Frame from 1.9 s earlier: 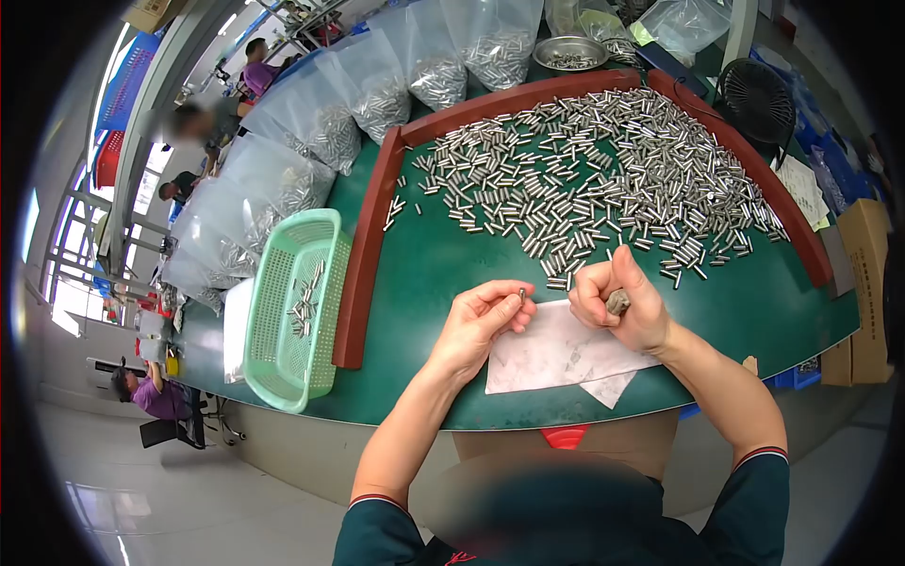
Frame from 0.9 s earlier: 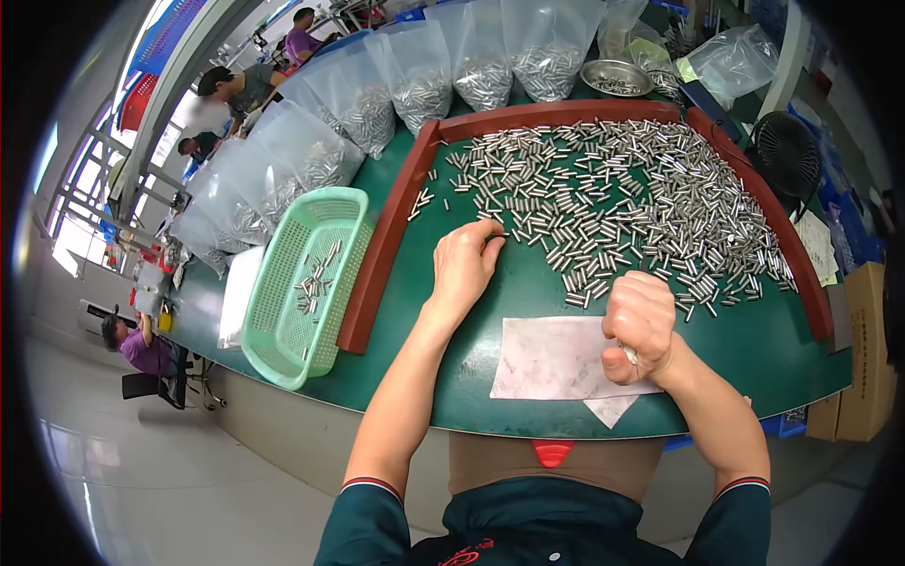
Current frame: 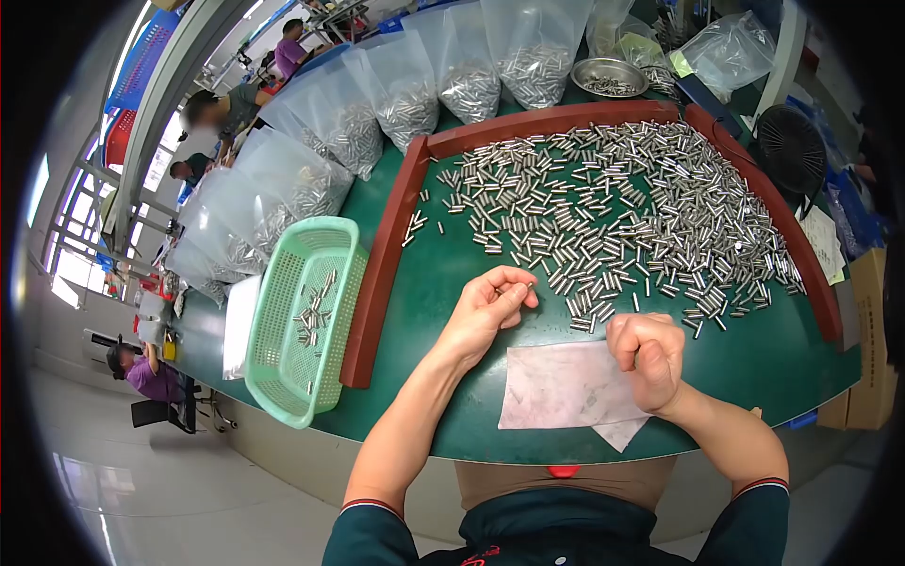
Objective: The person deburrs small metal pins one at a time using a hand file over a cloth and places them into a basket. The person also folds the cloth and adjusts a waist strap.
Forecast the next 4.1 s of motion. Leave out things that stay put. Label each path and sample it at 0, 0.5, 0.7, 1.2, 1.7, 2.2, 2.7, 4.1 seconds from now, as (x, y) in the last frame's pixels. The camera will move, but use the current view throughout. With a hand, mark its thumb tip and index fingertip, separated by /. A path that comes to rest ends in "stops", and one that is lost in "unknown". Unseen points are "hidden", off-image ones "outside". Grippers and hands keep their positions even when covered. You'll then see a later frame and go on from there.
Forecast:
hand file with wrapped handle: (636, 354) (633, 350) (632, 348) (627, 343) (620, 348) (622, 349) (617, 348) hidden
small metal pin: (530, 286) (527, 285) (527, 286) (552, 324) (575, 361) (578, 361) (578, 360) hidden
left hand: (522, 287)/(530, 284) (519, 282)/(529, 282) (521, 286)/(531, 286) (573, 366)/(571, 359) (565, 368)/(562, 362) (565, 369)/(560, 365) (569, 366)/(562, 362) (491, 268)/(487, 269)
right hand: (641, 354)/(624, 366) (646, 311)/(620, 363) (646, 299)/(624, 358) (661, 283)/(637, 346) (653, 283)/(636, 347) (653, 287)/(636, 346) (635, 295)/(628, 350) unknown

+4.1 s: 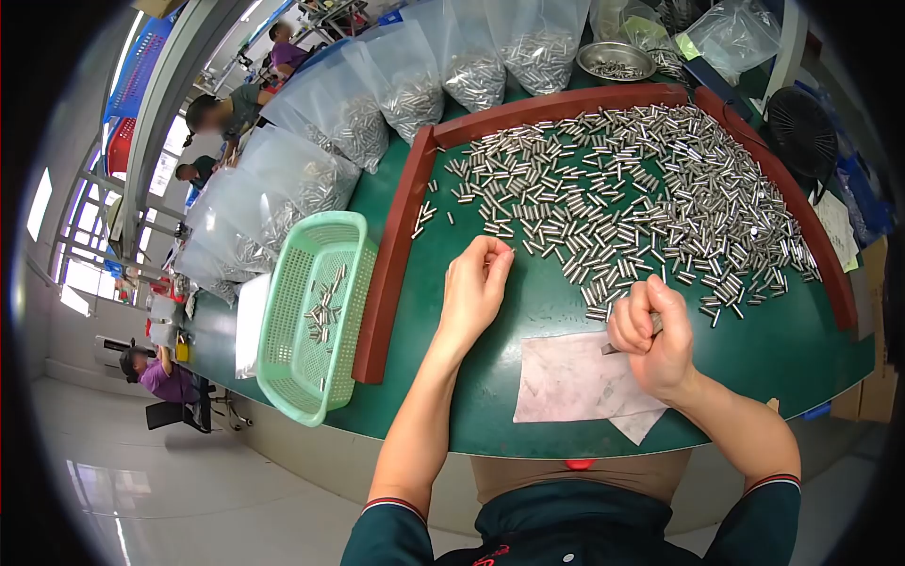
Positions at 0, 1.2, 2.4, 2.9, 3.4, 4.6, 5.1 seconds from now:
small metal pin: hidden (525, 245) (538, 268) (535, 266) (533, 268) (593, 354) (594, 356)
left hand: (503, 257)/(499, 259) (513, 252)/(514, 241) (530, 268)/(536, 263) (527, 264)/(538, 261) (524, 260)/(538, 262) (582, 362)/(574, 357) (583, 360)/(575, 357)

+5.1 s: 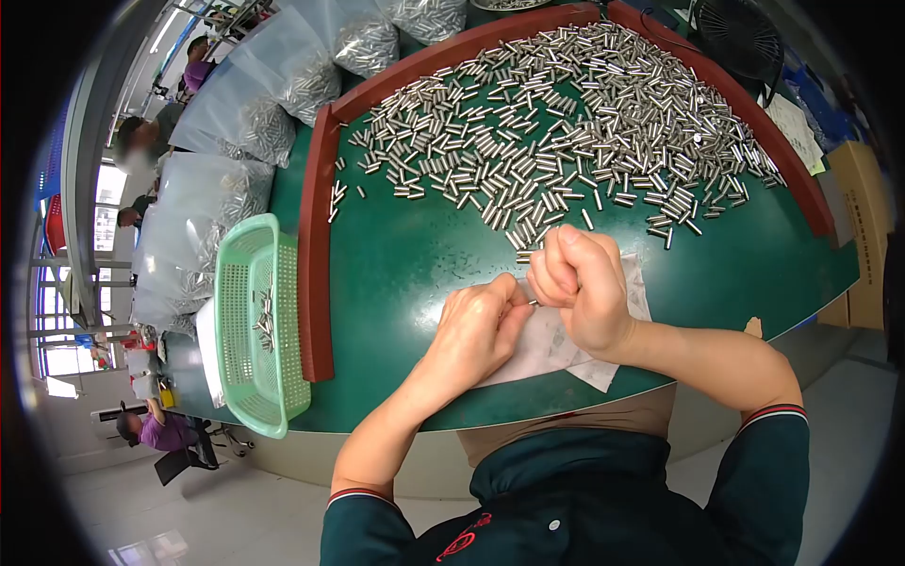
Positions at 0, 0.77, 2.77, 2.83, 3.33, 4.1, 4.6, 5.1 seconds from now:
small metal pin: (532, 303) (465, 256) hidden hidden hidden hidden hidden hidden
small metal pin: hidden hidden (475, 250) (486, 255) (530, 302) (531, 302) (480, 262) hidden
left hand: (520, 310)/(509, 309) (444, 246)/(466, 245) (468, 250)/(481, 253) (477, 262)/(484, 264) (524, 312)/(510, 307) (523, 311)/(508, 309) (474, 266)/(479, 274) (369, 209)/(390, 221)

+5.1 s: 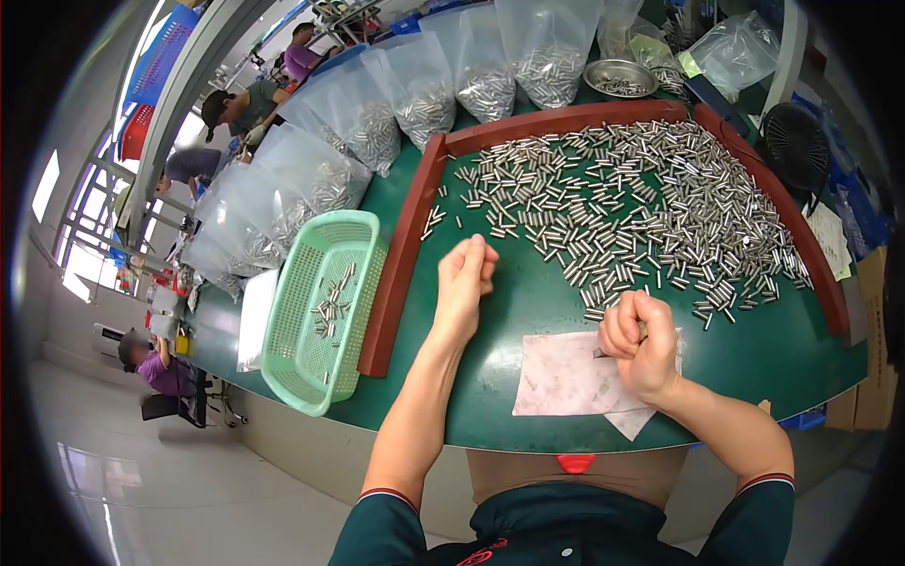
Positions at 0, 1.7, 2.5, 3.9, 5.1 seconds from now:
small metal pin: hidden (543, 279) (587, 352) (553, 298) hidden
left hand: (477, 241)/(491, 257) (538, 279)/(548, 283) (581, 357)/(569, 348) (544, 293)/(559, 293) (522, 272)/(514, 266)

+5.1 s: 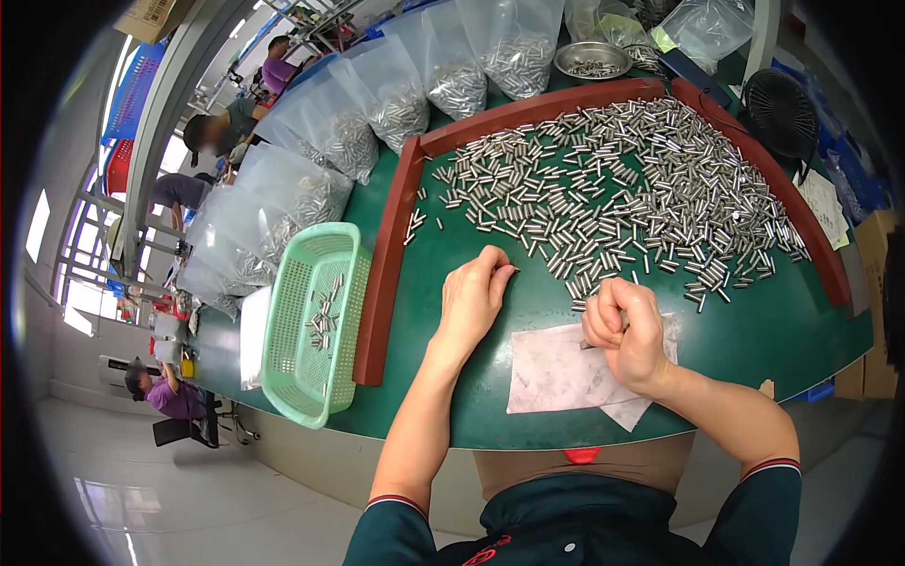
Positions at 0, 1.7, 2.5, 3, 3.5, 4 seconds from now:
small metal pin: hidden (519, 273) (574, 349) (574, 348) (573, 349) (534, 300)
left hand: (504, 269)/(495, 263) (514, 276)/(523, 269) (567, 356)/(554, 350) (568, 355)/(554, 350) (568, 355)/(555, 350) (525, 286)/(535, 293)

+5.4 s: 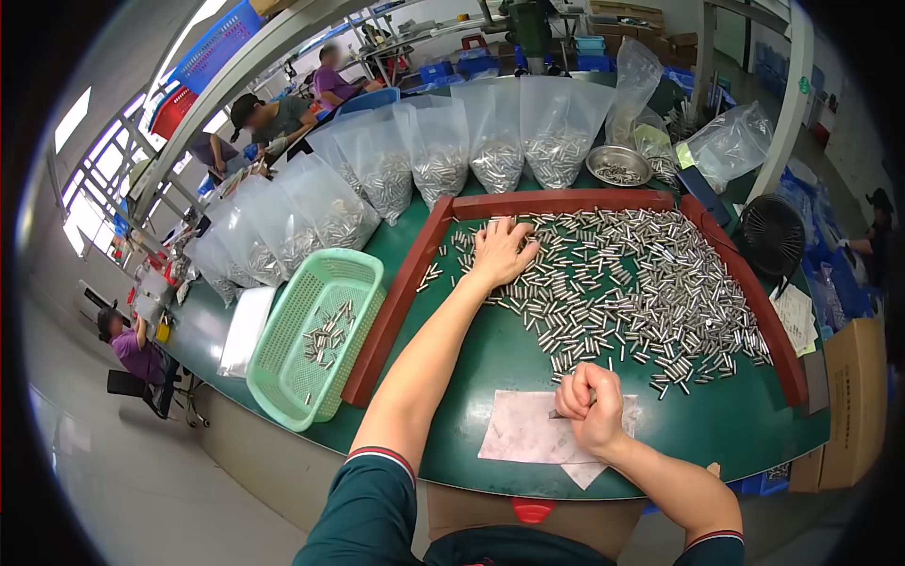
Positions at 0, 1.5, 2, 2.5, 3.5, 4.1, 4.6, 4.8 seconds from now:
bunch of loose metal pins: (502, 255) (519, 328) (526, 342) (517, 345) stops
left hand: (532, 250)/(526, 232) (488, 264)/(463, 239) (524, 358)/(515, 308) (471, 310)/(450, 269) (510, 277)/(509, 271) (506, 265)/(502, 266) (359, 485)/(356, 487) (332, 521)/(324, 517)

